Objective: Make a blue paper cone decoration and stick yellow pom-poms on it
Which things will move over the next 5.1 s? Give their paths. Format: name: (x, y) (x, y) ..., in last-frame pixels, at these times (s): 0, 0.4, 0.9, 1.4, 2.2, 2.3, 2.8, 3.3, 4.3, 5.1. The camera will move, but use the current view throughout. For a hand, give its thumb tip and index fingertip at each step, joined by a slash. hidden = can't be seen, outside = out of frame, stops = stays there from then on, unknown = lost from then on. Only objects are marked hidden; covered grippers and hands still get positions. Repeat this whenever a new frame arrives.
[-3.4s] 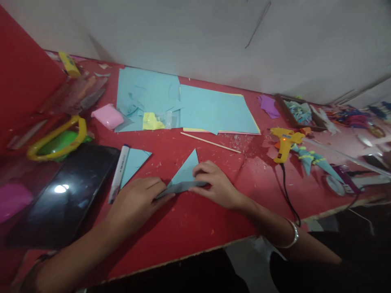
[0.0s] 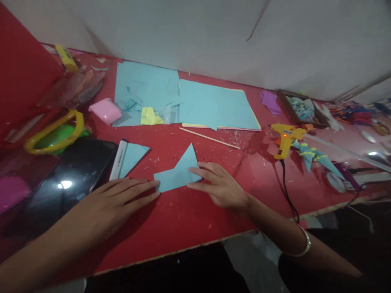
light blue creased paper square: (181, 173) (182, 172) (182, 169) (181, 171) (179, 170) (182, 171) (186, 173) (155, 171) (193, 190) (211, 196)
left hand: (131, 208)/(161, 196) (131, 208)/(163, 198) (155, 219)/(172, 189) (156, 222)/(172, 192) (155, 204)/(165, 188) (158, 201)/(167, 179) (146, 178)/(175, 173) (168, 169)/(146, 196) (164, 160)/(157, 166) (151, 181)/(174, 179)
right hand: (207, 185)/(187, 186) (220, 181)/(207, 181) (184, 211)/(173, 184) (201, 202)/(190, 180) (189, 187)/(182, 163) (189, 181)/(184, 159) (189, 155)/(193, 163) (174, 162)/(174, 169) (166, 163)/(177, 166) (183, 175)/(189, 182)

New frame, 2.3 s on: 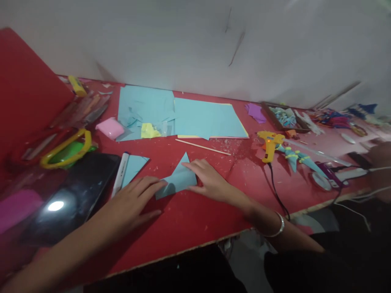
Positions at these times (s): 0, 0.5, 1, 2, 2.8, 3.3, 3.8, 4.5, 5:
light blue creased paper square: (179, 178) (182, 177) (156, 174) (187, 190) (202, 195) (175, 181) (172, 185) (168, 180) (180, 168)
left hand: (157, 207)/(166, 186) (148, 183)/(173, 178) (166, 171)/(149, 194) (163, 166)/(157, 171) (153, 183)/(171, 182) (154, 179)/(152, 180) (162, 178)/(150, 193) (134, 172)/(117, 199) (152, 187)/(171, 176)
right hand: (186, 187)/(181, 168) (184, 162)/(188, 169) (171, 167)/(171, 174) (164, 168)/(174, 172) (179, 179)/(184, 185) (179, 178)/(175, 184) (178, 178)/(181, 184) (214, 160)/(215, 166) (184, 164)/(180, 175)

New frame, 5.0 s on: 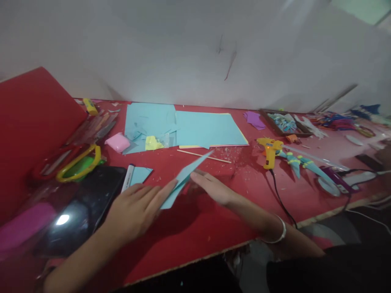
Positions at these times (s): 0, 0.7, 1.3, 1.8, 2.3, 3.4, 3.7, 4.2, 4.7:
light blue creased paper square: (182, 177) (171, 187) (179, 183) (182, 184) (180, 183) (175, 183) (171, 180) stops
left hand: (156, 196)/(174, 185) (182, 194)/(167, 160) (162, 184)/(171, 170) (176, 184)/(180, 171) (177, 183)/(181, 170) (174, 188)/(182, 178) (180, 194)/(185, 179) (179, 194)/(188, 180) (181, 194)/(192, 180)
right hand: (186, 174)/(183, 184) (183, 184)/(189, 188) (186, 176)/(195, 180) (193, 172)/(189, 161) (192, 174)/(186, 170) (195, 176)/(189, 178) (193, 180)/(189, 175) (195, 188)/(192, 182) (201, 195)/(195, 196)

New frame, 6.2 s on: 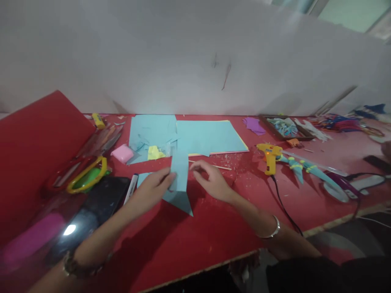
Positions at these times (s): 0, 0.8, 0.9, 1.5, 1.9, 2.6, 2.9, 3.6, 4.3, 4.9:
light blue creased paper square: (180, 201) (180, 201) (180, 201) (173, 195) (175, 205) (176, 211) (185, 212) (181, 204) stops
light blue paper strip: (179, 172) (150, 141) (152, 141) hidden hidden hidden hidden hidden hidden hidden
small pink box: (123, 153) (114, 151) (114, 152) (124, 152) stops
left hand: (175, 173)/(169, 184) (149, 137)/(147, 135) (149, 138)/(145, 133) (154, 203)/(170, 184) (170, 226)/(178, 210) (166, 221)/(177, 215) (174, 230)/(184, 229) (180, 221)/(177, 219) (171, 213)/(174, 202) (165, 217)/(177, 199)
right hand: (195, 174)/(190, 174) (194, 182)/(188, 185) (194, 182)/(188, 184) (180, 203)/(175, 178) (196, 195)/(190, 203) (200, 214)/(186, 206) (198, 220)/(194, 220) (195, 207)/(199, 213) (192, 199)/(197, 203) (192, 199)/(197, 203)

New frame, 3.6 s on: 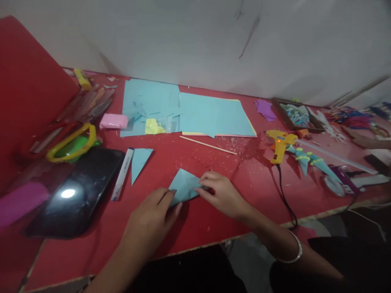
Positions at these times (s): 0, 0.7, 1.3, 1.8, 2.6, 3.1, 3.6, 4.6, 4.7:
left hand: (178, 201)/(174, 198) (169, 193)/(172, 182) (162, 196)/(175, 178) (174, 192)/(177, 174) (170, 196)/(180, 178) (156, 201)/(171, 187) (153, 202)/(171, 187) (156, 202)/(171, 186) (156, 201)/(172, 186)
right hand: (195, 189)/(198, 194) (191, 180)/(196, 184) (192, 180)/(196, 184) (194, 178)/(195, 183) (194, 179)/(195, 182) (195, 178)/(195, 181) (178, 212)/(166, 210) (221, 187)/(211, 176) (208, 191)/(200, 171)

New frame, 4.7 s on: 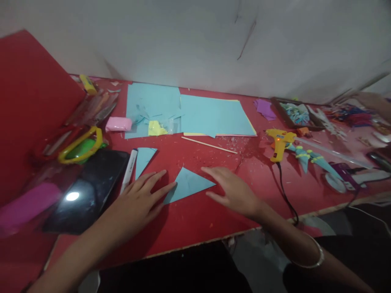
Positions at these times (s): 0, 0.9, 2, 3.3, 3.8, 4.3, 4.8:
light blue creased paper square: (187, 185) (188, 178) hidden (180, 176) (175, 163) (170, 165) (191, 173)
left hand: (160, 199)/(175, 185) (166, 179)/(170, 183) unknown
right hand: (210, 189)/(202, 170) (197, 169)/(191, 160) (216, 153)/(204, 155) (195, 162)/(197, 171) (188, 158)/(191, 169) (185, 170)/(185, 161) (197, 162)/(195, 160)

